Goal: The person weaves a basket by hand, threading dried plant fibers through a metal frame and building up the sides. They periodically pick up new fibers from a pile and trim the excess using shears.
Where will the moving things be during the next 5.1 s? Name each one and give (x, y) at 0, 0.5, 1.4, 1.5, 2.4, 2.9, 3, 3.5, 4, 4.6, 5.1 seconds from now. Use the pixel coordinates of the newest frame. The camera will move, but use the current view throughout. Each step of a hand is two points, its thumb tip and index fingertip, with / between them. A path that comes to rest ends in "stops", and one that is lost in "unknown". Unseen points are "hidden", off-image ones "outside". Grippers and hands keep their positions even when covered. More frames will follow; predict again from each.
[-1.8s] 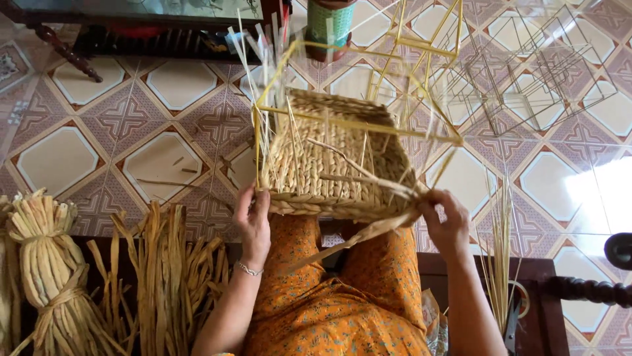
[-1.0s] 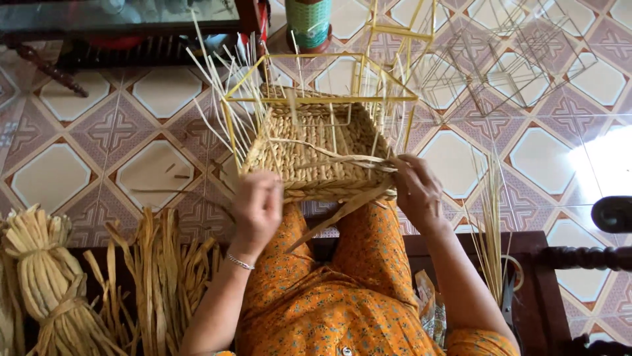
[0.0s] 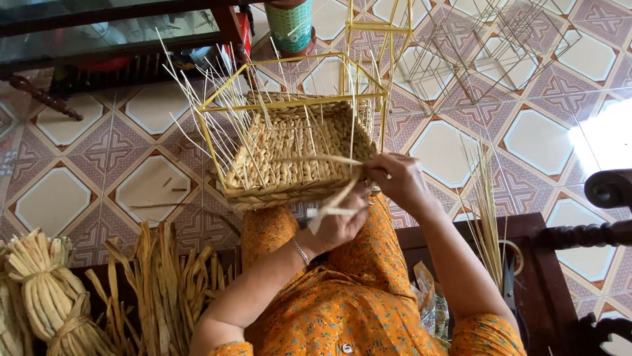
dried plant fiber strand: (338, 199) (334, 222) (349, 188) (322, 238) (301, 169) (324, 188) (324, 188) (329, 183) (316, 161) (327, 250) (321, 227)
left hand: (365, 205)/(366, 204) (321, 179)/(326, 174) (339, 212)/(364, 206) (343, 201)/(353, 194) (350, 190)/(354, 197) (313, 182)/(312, 181) (308, 187)/(308, 186) (328, 206)/(322, 193) (332, 183)/(332, 176) (346, 194)/(344, 196) (301, 177)/(304, 173)
right hand: (368, 166)/(368, 168) (364, 171)/(363, 172) (364, 163)/(361, 161) (361, 164)/(357, 161) (362, 166)/(362, 160) (353, 169)/(354, 172) (353, 168)/(362, 176) (346, 165)/(345, 161) (349, 173)/(348, 169) (348, 170)/(347, 165) (339, 172)/(341, 171)

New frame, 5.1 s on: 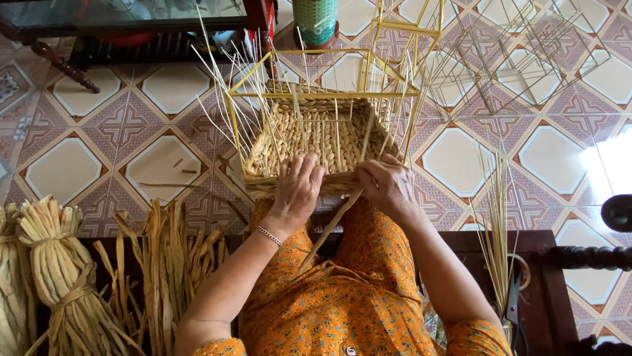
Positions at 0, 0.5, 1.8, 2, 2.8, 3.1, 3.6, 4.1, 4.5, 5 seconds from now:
woven basket on yellow metal frame: (322, 137) (325, 136) (326, 135) (325, 137) (326, 134) (322, 133) (326, 137) stops
dried plant fiber strand: (333, 223) (333, 220) (309, 158) (334, 182) (332, 178) (329, 179) (336, 156) (340, 153) (277, 159) (329, 182)
left hand: (317, 172)/(321, 168) (327, 194)/(331, 175) (347, 195)/(349, 194) (324, 178)/(327, 167) (339, 208)/(323, 191) (316, 175)/(321, 170) (323, 168)/(327, 159) (336, 160)/(338, 136) (325, 178)/(329, 174) (324, 180)/(322, 182)
right hand: (357, 171)/(358, 169) (361, 162)/(370, 150) (351, 167)/(349, 165) (346, 174)/(348, 173) (353, 156)/(347, 150) (335, 181)/(332, 172) (346, 168)/(347, 162) (350, 164)/(347, 164) (348, 162)/(348, 152) (339, 161)/(343, 158)

